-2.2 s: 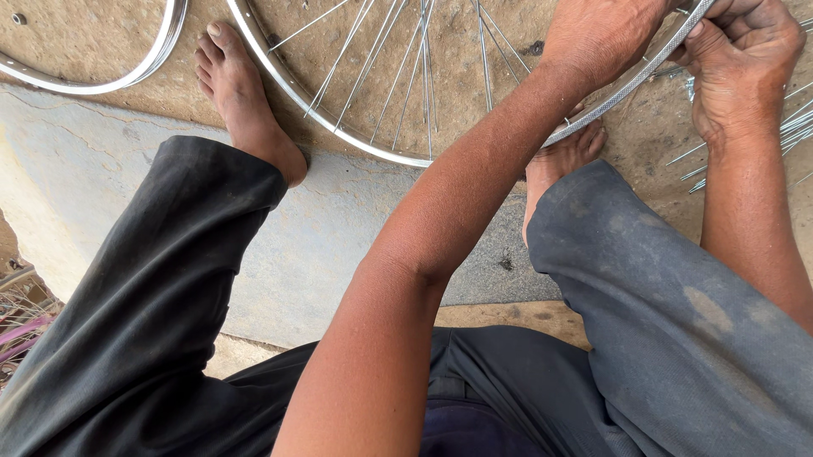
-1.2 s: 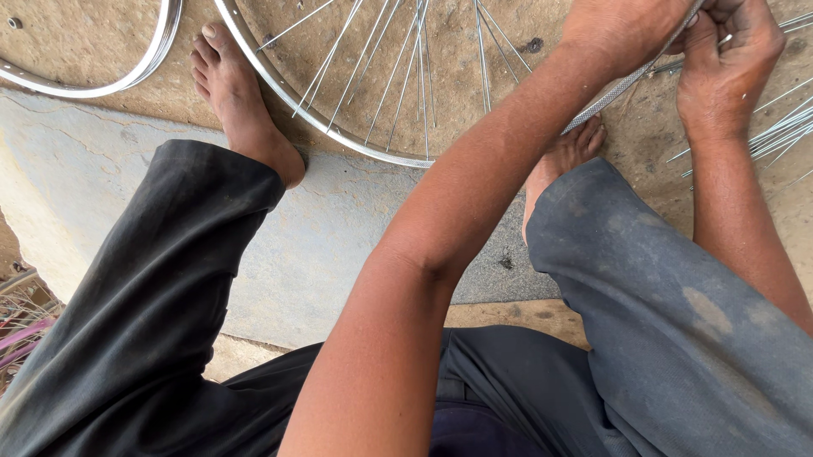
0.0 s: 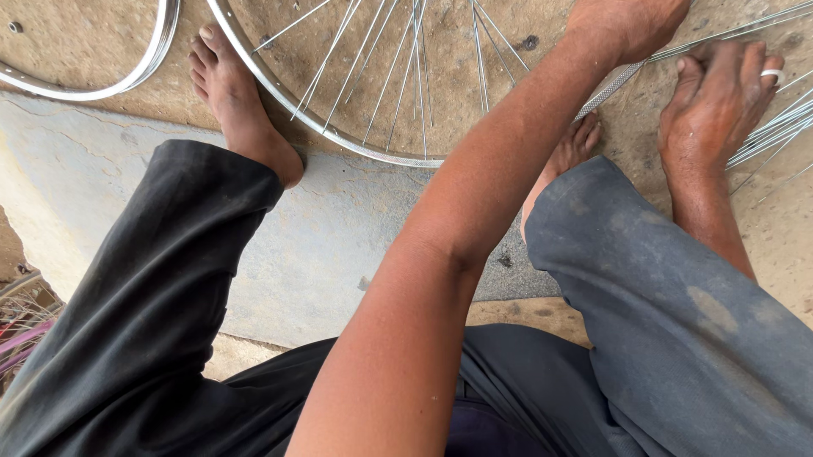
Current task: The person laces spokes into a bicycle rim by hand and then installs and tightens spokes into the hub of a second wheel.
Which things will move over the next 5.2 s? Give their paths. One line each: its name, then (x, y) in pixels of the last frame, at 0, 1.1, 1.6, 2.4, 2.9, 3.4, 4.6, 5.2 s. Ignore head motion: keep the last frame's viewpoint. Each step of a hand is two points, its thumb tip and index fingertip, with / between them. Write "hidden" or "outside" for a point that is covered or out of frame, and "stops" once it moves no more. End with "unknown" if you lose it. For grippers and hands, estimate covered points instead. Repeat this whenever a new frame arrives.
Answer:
silver bicycle wheel with spokes: (442, 44) (463, 38) (458, 36) (457, 32) (454, 39) (452, 40) (466, 38) (466, 39)
left hand: (670, 9)/outside outside outside outside outside (618, 36)/(623, 21) (631, 56)/(633, 53) (628, 55)/(637, 46)
right hand: (688, 75)/(695, 70) (663, 32)/(651, 35) (690, 8)/(682, 5) (670, 21)/(661, 24) (673, 16)/(673, 11) (655, 61)/(660, 51) (645, 68)/(659, 61) (649, 57)/(663, 51)

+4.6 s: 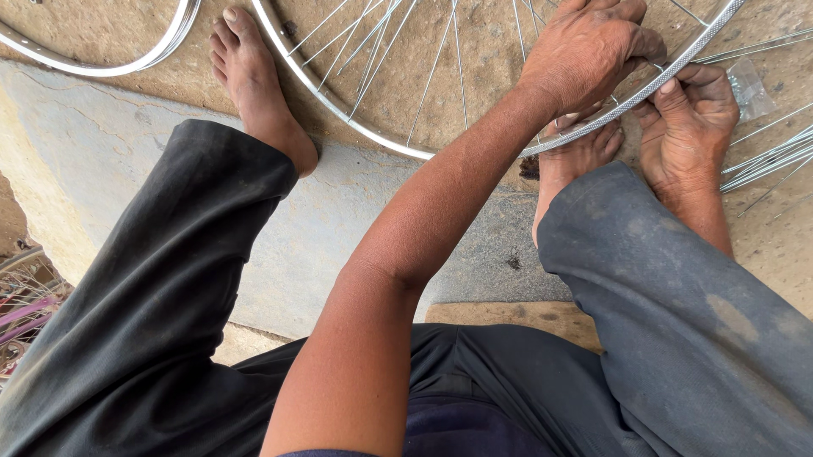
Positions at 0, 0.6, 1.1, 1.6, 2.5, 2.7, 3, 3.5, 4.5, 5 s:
left hand: (650, 64)/(653, 61) (648, 63)/(658, 54) (650, 61)/(658, 53) (645, 62)/(658, 52) (657, 67)/(656, 54) (656, 64)/(647, 59) (652, 62)/(648, 58) (660, 65)/(660, 46) (692, 20)/(669, 24) (673, 18)/(655, 8)
right hand: (664, 77)/(679, 70) (669, 66)/(684, 60) (664, 72)/(675, 69) (664, 73)/(677, 68) (658, 73)/(678, 69) (662, 74)/(672, 75) (663, 73)/(677, 67) (668, 69)/(675, 67) (708, 136)/(758, 108) (685, 128)/(698, 126)

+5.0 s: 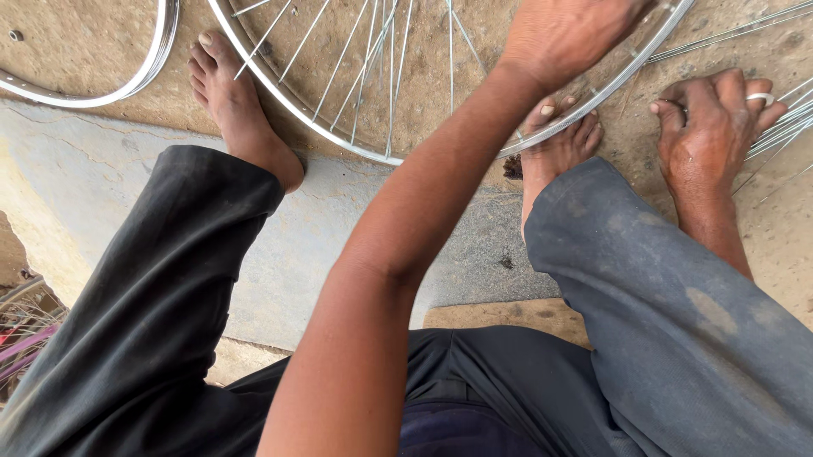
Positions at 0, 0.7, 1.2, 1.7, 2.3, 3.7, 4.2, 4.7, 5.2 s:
left hand: (641, 8)/outside (636, 32)/(635, 22) (627, 37)/(639, 18) (631, 27)/(632, 20) (626, 30)/(627, 15) (630, 30)/outside (641, 28)/outside (592, 33)/(577, 9) outside/(440, 9)
right hand: (663, 116)/(675, 112) (652, 49)/(659, 44) (639, 48)/(654, 42) (640, 45)/(654, 39) (637, 45)/(650, 38) (694, 134)/(728, 125) (686, 100)/(689, 98) (640, 72)/(621, 78) (644, 44)/(647, 30)

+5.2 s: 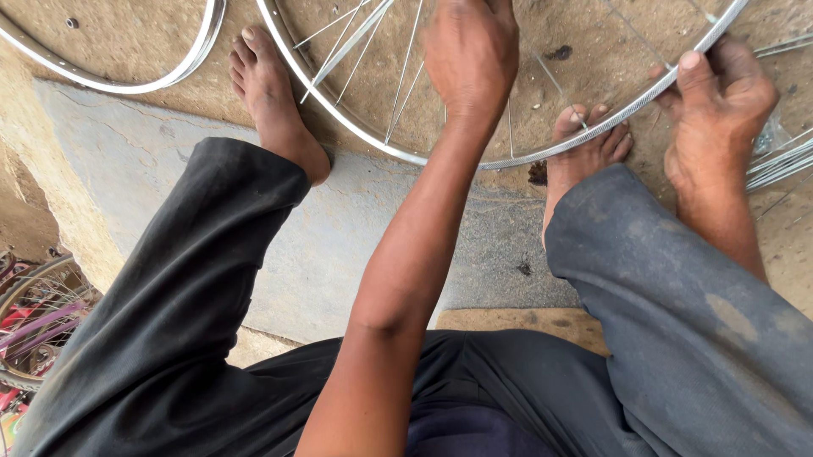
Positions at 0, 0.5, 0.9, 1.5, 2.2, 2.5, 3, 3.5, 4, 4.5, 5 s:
silver bicycle wheel with spokes: (493, 44) (500, 40) (495, 42) (490, 40) (482, 41) (484, 45) (481, 45) (483, 45) (480, 46) (478, 47) (468, 45)
left hand: outside/(484, 11) outside/(540, 25) outside outside (665, 34)/(665, 25) (667, 45)/(672, 37) (665, 49)/(671, 38) (663, 54)/(675, 35) (669, 49)/(673, 34) (675, 58)/outside (671, 27)/outside
right hand: (687, 55)/(690, 42) (629, 67)/(615, 60) (639, 75)/(633, 55) (617, 91)/(617, 73) (688, 66)/(696, 62) (682, 55)/(692, 52) (680, 56)/(693, 55) (677, 59)/(690, 53) (680, 51)/(692, 47) (675, 63)/(691, 49) (761, 74)/(770, 67)

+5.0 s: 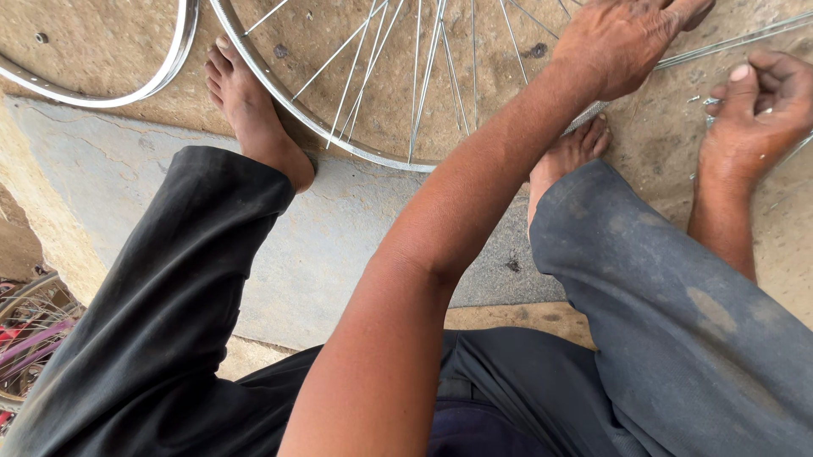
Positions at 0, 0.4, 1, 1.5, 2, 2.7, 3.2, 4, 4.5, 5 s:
silver bicycle wheel with spokes: (451, 47) (462, 47) (455, 48) (456, 50) (456, 50) (456, 51) (450, 54) (451, 53) (465, 52) (472, 51)
left hand: (651, 27)/outside (650, 42)/outside (675, 20)/outside (654, 24)/(649, 19) (651, 23)/(654, 11) (650, 25)/(659, 13) (635, 40)/(700, 9) (656, 32)/outside (597, 20)/outside outside
right hand: (740, 72)/(748, 65) (700, 122)/(712, 115) (668, 81)/(677, 72) (680, 46)/(688, 39) (670, 42)/(683, 40) (667, 52)/(670, 48) (730, 79)/(745, 68) (707, 124)/(718, 117) (709, 131)/(716, 116) (681, 66)/(685, 63)

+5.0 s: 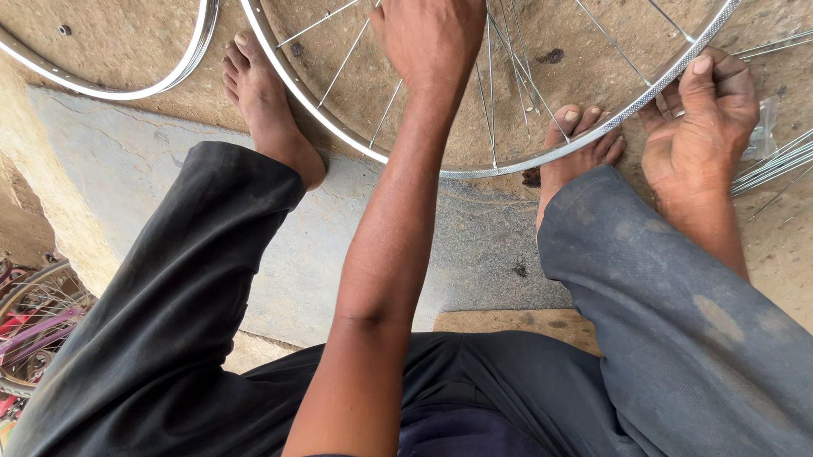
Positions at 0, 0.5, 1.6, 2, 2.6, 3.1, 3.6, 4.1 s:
silver bicycle wheel with spokes: (483, 48) (486, 50) (484, 43) (483, 45) (467, 46) (471, 47) (502, 53) (497, 53)
left hand: outside outside/(484, 0) outside unknown
right hand: (697, 62)/(701, 59) (727, 26)/(737, 39) (529, 2)/outside (574, 83)/(581, 76) (664, 88)/(664, 78) (652, 80)/(662, 77) (677, 84)/(690, 81) (676, 78)/(685, 76)

